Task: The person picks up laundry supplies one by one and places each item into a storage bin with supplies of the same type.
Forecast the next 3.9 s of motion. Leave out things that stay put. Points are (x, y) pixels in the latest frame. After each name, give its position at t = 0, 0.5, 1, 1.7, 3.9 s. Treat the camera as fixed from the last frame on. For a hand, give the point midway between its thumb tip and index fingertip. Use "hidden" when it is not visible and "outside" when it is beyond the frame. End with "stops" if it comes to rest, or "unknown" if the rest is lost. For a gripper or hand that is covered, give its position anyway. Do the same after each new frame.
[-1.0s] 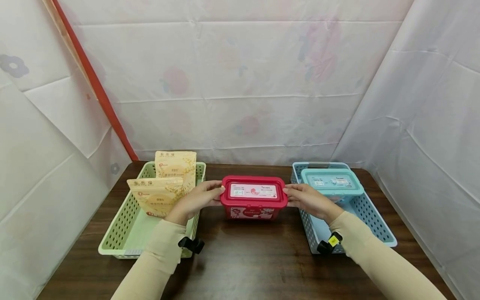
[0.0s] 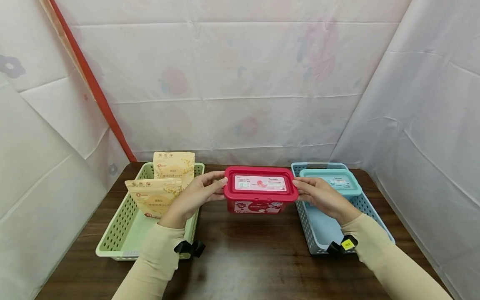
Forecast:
red plastic box of laundry pods: (260, 189) (269, 189) (284, 191) (312, 194) (355, 208)
left hand: (221, 177) (229, 178) (244, 179) (272, 182) (316, 197)
right hand: (286, 181) (295, 181) (310, 184) (339, 186) (380, 205)

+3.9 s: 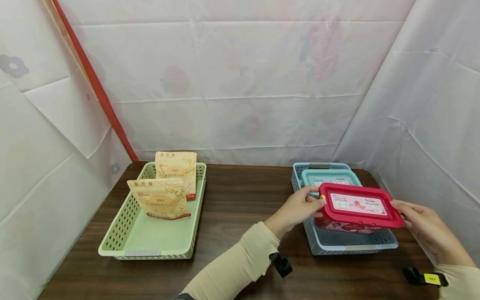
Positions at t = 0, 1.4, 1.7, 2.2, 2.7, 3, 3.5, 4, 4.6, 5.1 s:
red plastic box of laundry pods: (358, 208) (351, 217) stops
left hand: (319, 197) (315, 209) (314, 209) (314, 210) (313, 211) (313, 210) (312, 210) stops
right hand: (384, 206) (378, 209) (378, 209) (377, 209) stops

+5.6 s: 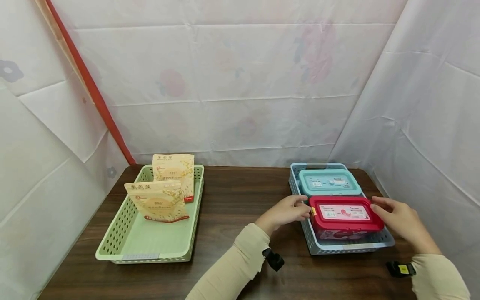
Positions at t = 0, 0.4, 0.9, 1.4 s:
left hand: (304, 204) (294, 196) (279, 187) unknown
right hand: (368, 202) (360, 196) (336, 186) unknown

